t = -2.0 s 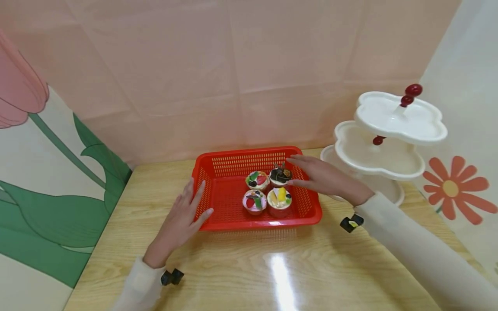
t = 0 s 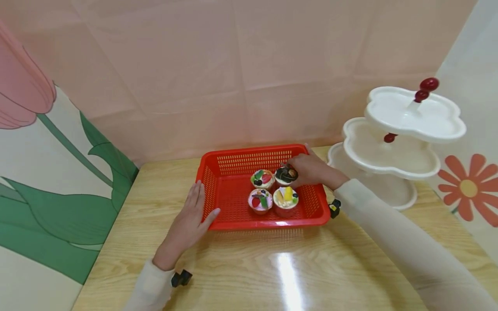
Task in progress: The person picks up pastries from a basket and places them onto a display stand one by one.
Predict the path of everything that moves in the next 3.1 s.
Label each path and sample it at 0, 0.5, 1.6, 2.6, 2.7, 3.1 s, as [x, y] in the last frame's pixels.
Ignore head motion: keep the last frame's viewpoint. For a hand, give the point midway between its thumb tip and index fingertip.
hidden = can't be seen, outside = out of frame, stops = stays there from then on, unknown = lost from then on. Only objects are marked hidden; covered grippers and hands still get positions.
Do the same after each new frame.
chocolate-topped round cake: [286, 176] [284, 171] [298, 154] [336, 136] [341, 134] [362, 115]
right hand: [297, 177] [294, 173] [309, 154] [349, 137] [354, 133] [376, 115]

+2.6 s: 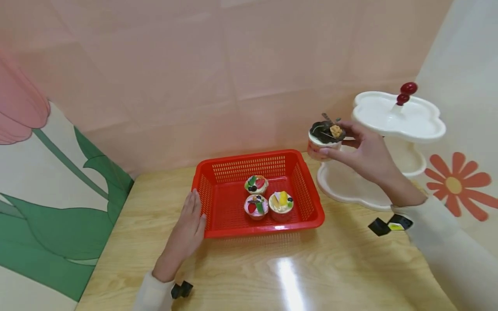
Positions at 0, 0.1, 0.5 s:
chocolate-topped round cake: [325, 139] [329, 136] [348, 118]
right hand: [337, 139] [342, 135] [361, 118]

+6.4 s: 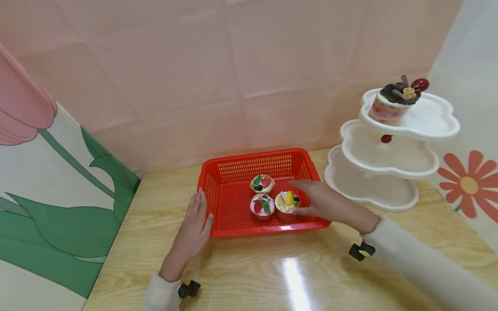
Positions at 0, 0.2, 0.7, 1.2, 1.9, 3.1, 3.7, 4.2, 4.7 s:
cream cake with yellow fruit: [287, 205] [287, 205] [287, 205] [287, 205] [286, 207] [286, 198] [297, 189] [318, 180] [342, 166]
right hand: [300, 199] [296, 200] [296, 203] [297, 205] [295, 208] [295, 198] [308, 188] [329, 178] [354, 164]

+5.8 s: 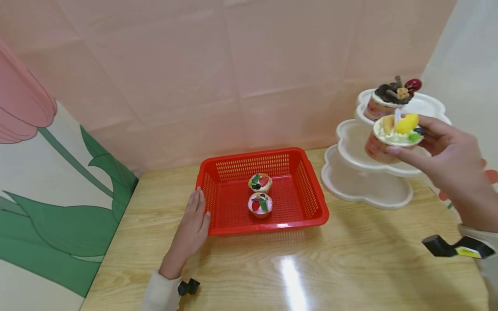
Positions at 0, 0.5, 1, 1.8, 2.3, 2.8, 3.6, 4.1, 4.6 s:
cream cake with yellow fruit: [393, 137] [413, 126] [428, 111] [435, 104] [430, 108] [428, 108] stops
right hand: [406, 137] [427, 123] [440, 109] [449, 98] [442, 101] [438, 104] [436, 107] [441, 105] unknown

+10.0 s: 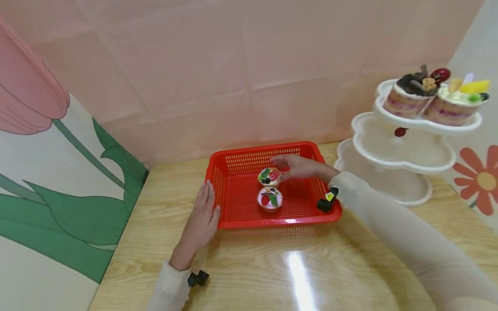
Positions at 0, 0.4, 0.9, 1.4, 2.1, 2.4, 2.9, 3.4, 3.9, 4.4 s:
yellow tart with berries and leaf: [269, 178] [269, 178] [270, 178] [271, 178] [273, 177] [275, 177] [275, 178] [275, 175] [275, 167] [274, 164]
right hand: [283, 172] [283, 178] [284, 179] [282, 179] [284, 181] [284, 181] [286, 184] [286, 180] [284, 171] [284, 167]

